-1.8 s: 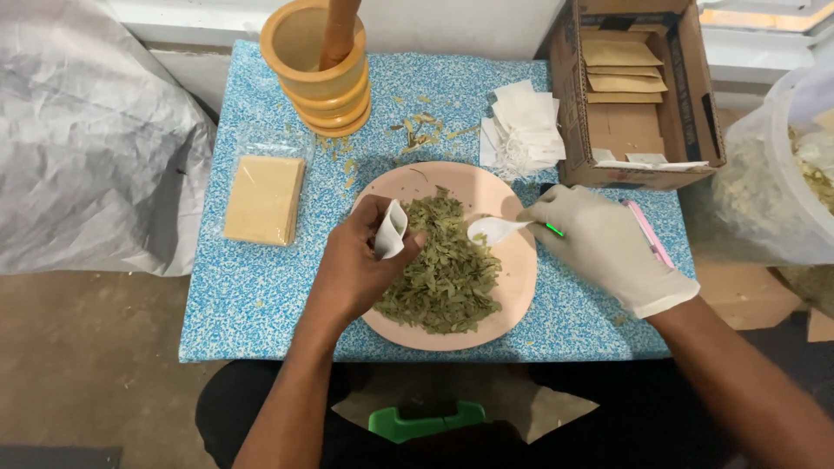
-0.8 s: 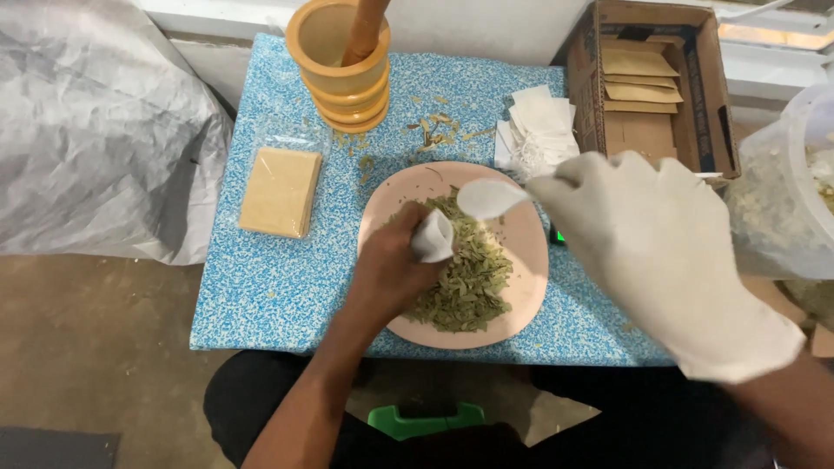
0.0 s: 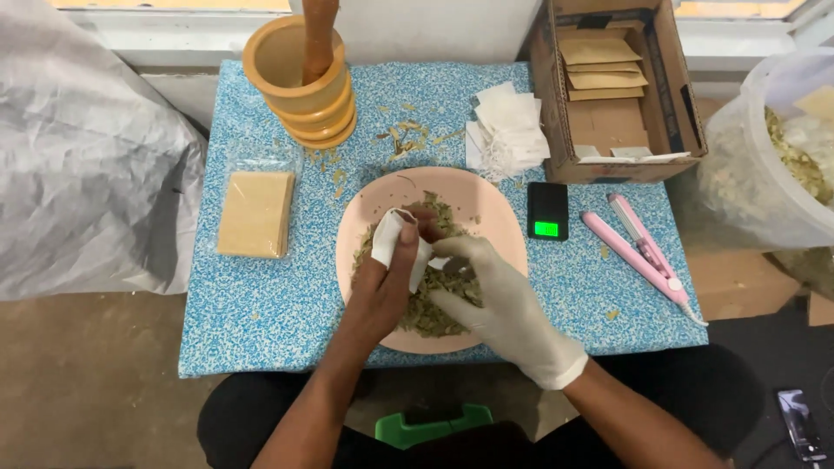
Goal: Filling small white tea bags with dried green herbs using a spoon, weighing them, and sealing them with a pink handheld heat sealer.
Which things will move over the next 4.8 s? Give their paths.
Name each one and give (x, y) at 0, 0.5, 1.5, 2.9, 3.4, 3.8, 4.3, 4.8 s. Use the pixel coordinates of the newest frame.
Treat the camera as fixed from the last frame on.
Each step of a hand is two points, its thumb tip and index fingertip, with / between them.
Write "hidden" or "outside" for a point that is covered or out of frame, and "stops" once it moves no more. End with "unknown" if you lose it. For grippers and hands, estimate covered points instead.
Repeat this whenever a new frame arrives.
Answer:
small white tea bag: (400, 248) (469, 223) (541, 194) (540, 194) (542, 193) (522, 192) (523, 190) (545, 202)
left hand: (408, 227)/(438, 213) (424, 243)/(410, 186) (368, 220)/(346, 173) (361, 212)/(372, 197) (351, 212)/(358, 197) (345, 213)/(355, 194) stops
right hand: (428, 290)/(435, 235) (486, 242)/(485, 211) (627, 202)/(618, 192) (560, 189)/(549, 182) (444, 284)/(454, 264) (520, 224)/(525, 182) (526, 209)/(525, 194) (610, 214)/(599, 208)

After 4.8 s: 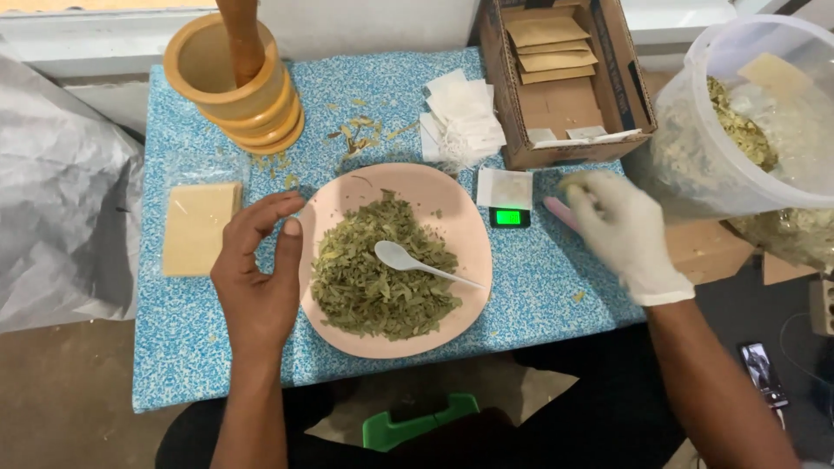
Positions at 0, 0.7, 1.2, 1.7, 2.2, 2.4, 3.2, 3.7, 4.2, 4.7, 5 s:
small white tea bag: (504, 189) (504, 189) (495, 187) (488, 183) (491, 181) (490, 184) (508, 203) (508, 203) (508, 203) (508, 203) (497, 204)
left hand: (286, 221)/(296, 202) (290, 222)/(298, 204) (286, 222)/(295, 202) (286, 221)/(296, 201) (287, 219)/(295, 198) (294, 221)/(304, 200) (287, 220)/(295, 203) (292, 222)/(298, 200) (275, 243)/(289, 215) (277, 249)/(288, 217) (284, 256)/(286, 217)
right hand: (570, 195)/(559, 190) (571, 180)/(543, 169) (508, 216)/(509, 191) (484, 212)/(497, 183) (499, 170)/(501, 152) (497, 172)/(500, 155) (528, 175)/(511, 156) (552, 195)/(543, 178) (549, 190)/(536, 181) (527, 203)/(524, 188) (511, 221)/(503, 200)

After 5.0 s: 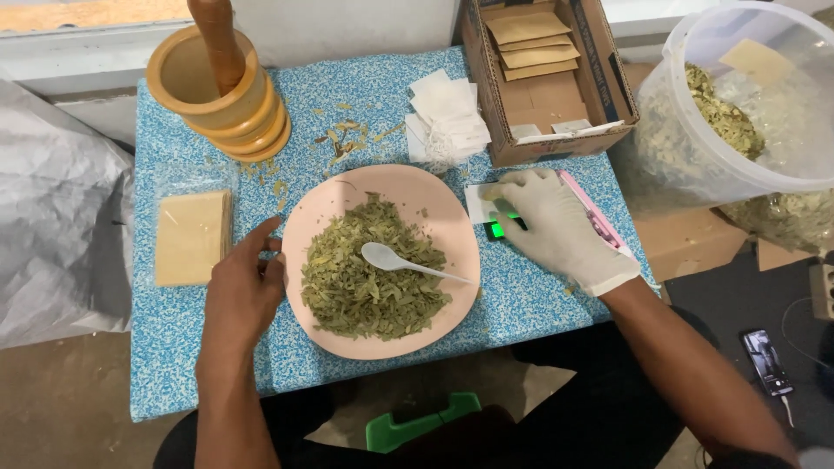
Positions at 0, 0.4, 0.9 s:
left hand: (274, 261)/(275, 223) (272, 259)/(277, 229) (233, 224)/(229, 201)
right hand: (499, 219)/(491, 199) (529, 186)/(511, 175) (527, 204)/(492, 187)

